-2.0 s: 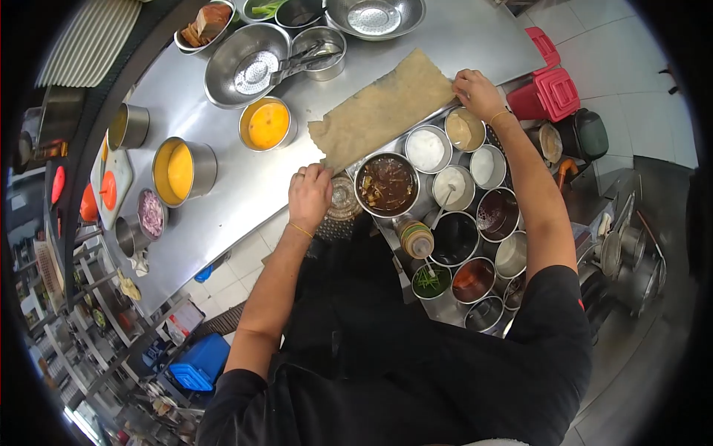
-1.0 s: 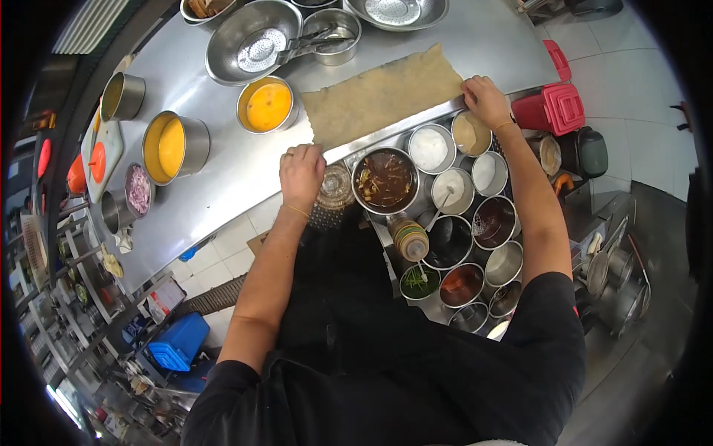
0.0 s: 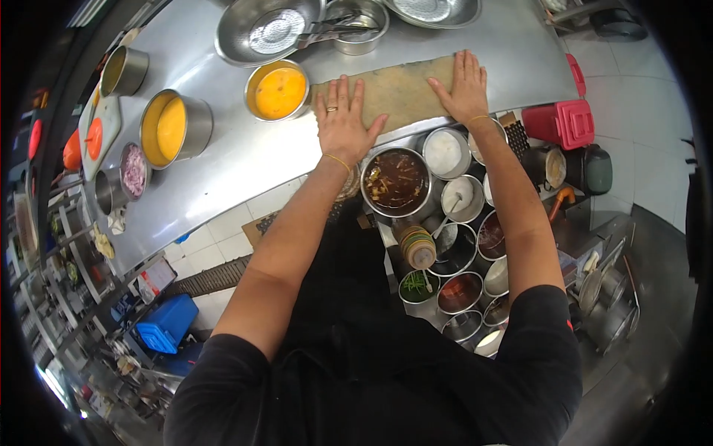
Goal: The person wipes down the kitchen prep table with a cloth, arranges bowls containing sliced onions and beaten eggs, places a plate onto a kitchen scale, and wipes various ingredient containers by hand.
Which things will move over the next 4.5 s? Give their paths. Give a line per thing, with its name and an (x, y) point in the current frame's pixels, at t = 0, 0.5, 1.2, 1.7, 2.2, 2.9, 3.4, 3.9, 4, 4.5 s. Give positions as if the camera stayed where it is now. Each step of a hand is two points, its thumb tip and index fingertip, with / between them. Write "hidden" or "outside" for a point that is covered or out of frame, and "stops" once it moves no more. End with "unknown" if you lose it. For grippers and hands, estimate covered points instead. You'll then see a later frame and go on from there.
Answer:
brown rectangular cloth: (398, 96) (452, 107) stops
small steel pot of egg yolks: (278, 91) (278, 91) (278, 91) (275, 99) (279, 136) (284, 152) (289, 125) (288, 124) (295, 119) (303, 121)
large steel pot of beaten eggs: (175, 128) (175, 128) (175, 128) (172, 126) (187, 131) (390, 98) (369, 98) (378, 92) stops
left hand: (384, 115)/(357, 79) (330, 196)/(319, 162) (152, 193)/(152, 189) (158, 151)/(151, 154) (161, 162)/(150, 161) (326, 92)/(314, 93) (268, 127)/(259, 133) (262, 125)/(261, 129) (269, 121)/(270, 124) (281, 122)/(276, 131)
right hand: (432, 79)/(462, 52) (339, 84)/(342, 56) (222, 115)/(238, 113) (291, 108)/(293, 111) (305, 143)/(309, 154) (422, 126)/(427, 134) (398, 120)/(405, 130) (405, 118)/(411, 127) stops

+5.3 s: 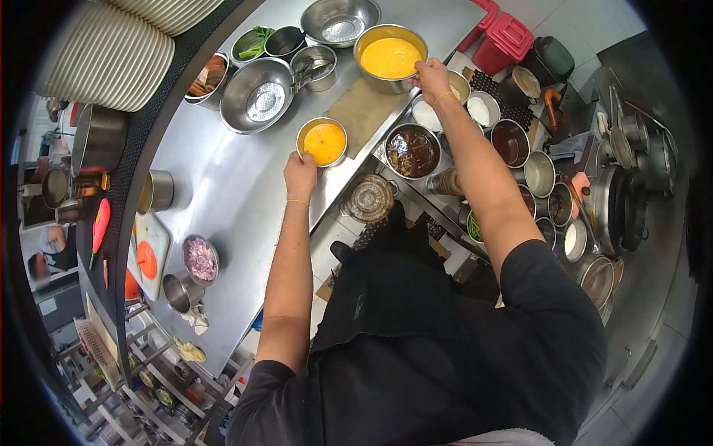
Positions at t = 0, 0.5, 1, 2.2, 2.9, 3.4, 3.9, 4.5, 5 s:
large steel pot of beaten eggs: (390, 57) (374, 73) (355, 100) stops
bowl of sliced red onions: (200, 259) (200, 259) (200, 259) (200, 259) (203, 261) (265, 157) (417, 54) (399, 67) (399, 67)
large perforated steel bowl: (257, 95) (257, 95) (257, 95) (257, 95) (257, 95) (257, 95) (257, 95) (267, 111) (270, 112)
left hand: (305, 153)/(308, 161) (306, 154)/(307, 163) (305, 158)/(306, 168) (208, 308)/(211, 313) (242, 315)/(244, 315) (236, 302)/(234, 301) (247, 138)/(251, 146) (263, 142)/(265, 140) (264, 147)/(259, 151)
right hand: (413, 63)/(420, 65) (398, 78)/(405, 81) (381, 102)/(390, 104) (325, 193)/(333, 203) (212, 255)/(219, 251) (290, 143)/(295, 139) (438, 60)/(439, 63) (422, 43)/(426, 39) (369, 48)/(359, 41)

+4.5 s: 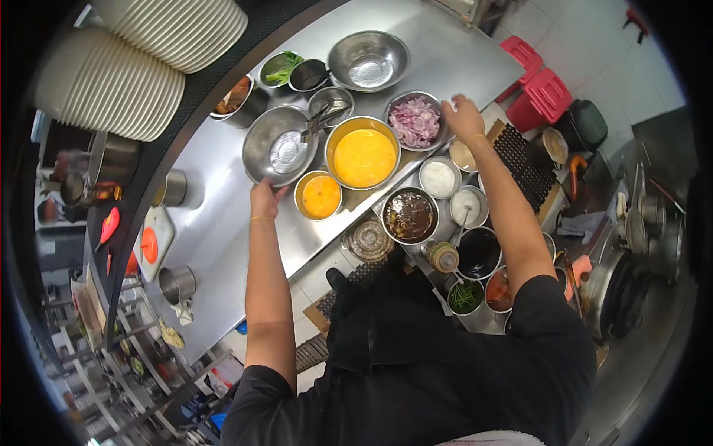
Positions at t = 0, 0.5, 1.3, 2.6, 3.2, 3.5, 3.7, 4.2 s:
shallow steel colander bowl: (369, 61) (369, 64) (352, 72) stops
steel bowl of leafy greens: (281, 69) (281, 69) (281, 69) hidden (293, 83) stops
steel pot of sliced meat: (237, 99) (237, 99) (237, 99) hidden (247, 112) (249, 112) (259, 103) (257, 104)
left hand: (270, 177)/(272, 174) (268, 185)/(265, 184) (247, 305)/(244, 301) (246, 317)/(253, 320) (218, 106)/(217, 107) (236, 116)/(231, 110) (245, 123)/(240, 119) (220, 237)/(201, 239)
right hand: (443, 105)/(450, 100) (388, 102)/(379, 91) (294, 101)/(296, 99) (293, 39)/(298, 34) (312, 70)/(323, 71) (315, 61)/(326, 61) (314, 59)/(322, 55) (230, 132)/(230, 115)

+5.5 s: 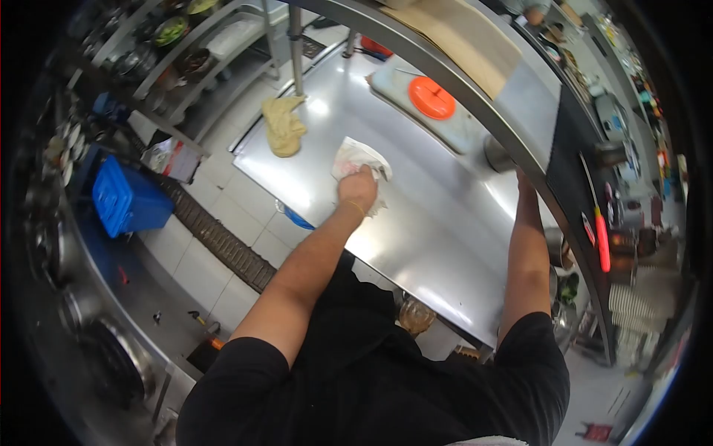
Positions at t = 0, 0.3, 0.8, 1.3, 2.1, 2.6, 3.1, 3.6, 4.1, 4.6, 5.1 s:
white cloth: (361, 165) (380, 157) (407, 176) stops
orange plastic plate: (431, 98) (431, 98) (425, 101) (363, 118) (177, 91) (217, 34) outside (399, 14) (403, 24) stops
left hand: (375, 181)/(364, 176) (403, 177)/(392, 168) (304, 203)/(299, 187) (160, 234)/(161, 234) (162, 76)/(167, 58) (208, 20)/(207, 25) outside (389, 1)/(387, 4) (396, 11)/(393, 14) stops
right hand: (521, 152)/(525, 154) (510, 155)/(513, 156) (439, 87)/(445, 85) (370, 114)/(377, 120) (182, 75)/(181, 78) (240, 26)/(238, 34) (267, 28)/(272, 34) (324, 16)/(329, 23) (321, 19)/(326, 27) (316, 22)/(321, 30) (322, 25)/(327, 34)

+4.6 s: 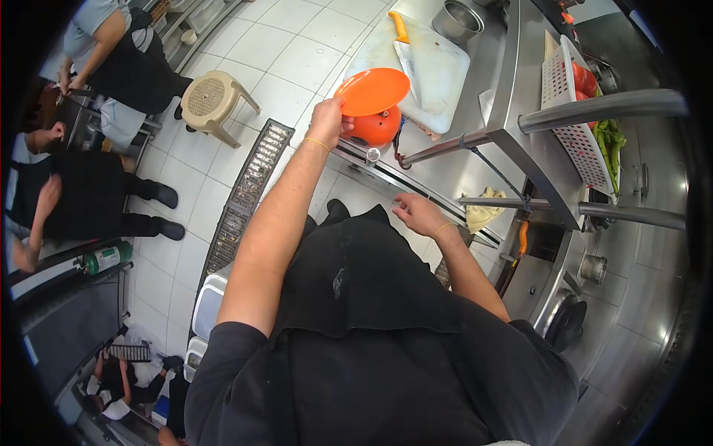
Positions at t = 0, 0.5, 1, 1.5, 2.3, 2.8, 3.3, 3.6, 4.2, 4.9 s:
orange plastic plate: (372, 91) (373, 91) (373, 93) (382, 107) (388, 114) stops
yellow-handled knife: (403, 49) (403, 49) (403, 49) (403, 49) (403, 49) (403, 49) (403, 49) (405, 41) outside (314, 124)
left hand: (341, 98)/(350, 102) (344, 97)/(352, 103) (343, 97)/(351, 104) (356, 96)/(351, 104) (219, 187)/(218, 194) (164, 205)/(168, 211) (188, 173)/(188, 181) (180, 151)/(181, 162) (185, 124)/(184, 131) (197, 116)/(197, 117)
right hand: (396, 210)/(399, 202) (392, 202)/(394, 193) (392, 193)/(393, 185) (387, 194)/(388, 184) (259, 152)/(262, 146) outside outside (408, 31)/(413, 33) outside (345, 105)/(377, 129)

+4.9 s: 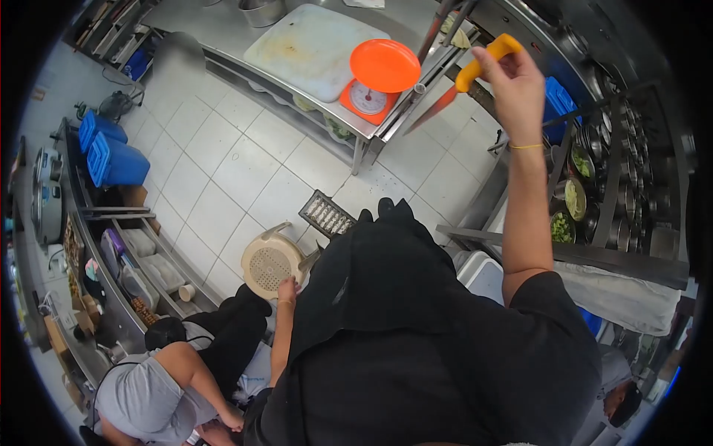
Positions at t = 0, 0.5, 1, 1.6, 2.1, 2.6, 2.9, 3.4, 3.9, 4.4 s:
small empty steel pot: (261, 4) (261, 4) (261, 4) (261, 4) (261, 4) (261, 4) (261, 4) (261, 4) (234, 11) (152, 91)
medium steel pot: (262, 8) (262, 8) (262, 8) (262, 8) (262, 8) (262, 8) (262, 8) (262, 8) (237, 11) (152, 94)
yellow cloth: (456, 30) (456, 30) (456, 30) (456, 30) (456, 30) (456, 30) (435, 17) (400, 0) outside outside
yellow-handled knife: (460, 83) (430, 97) (392, 122) stops
left hand: (296, 275)/(296, 275) (315, 258)/(316, 261) (323, 281)/(324, 283) (300, 257)/(300, 259) (286, 201)/(284, 204) (203, 139)/(206, 142) (186, 78)/(189, 80) (244, 6)/(234, 13) (219, 19)/(218, 20) (140, 100)/(140, 98)
right hand: (476, 49)/(485, 43) (426, 90)/(441, 88) (403, 153)/(411, 146) (436, 192)/(447, 193) (326, 99)/(341, 102) (385, 8)/(396, 14) (440, 17)/(453, 20) (399, 0)/outside outside outside

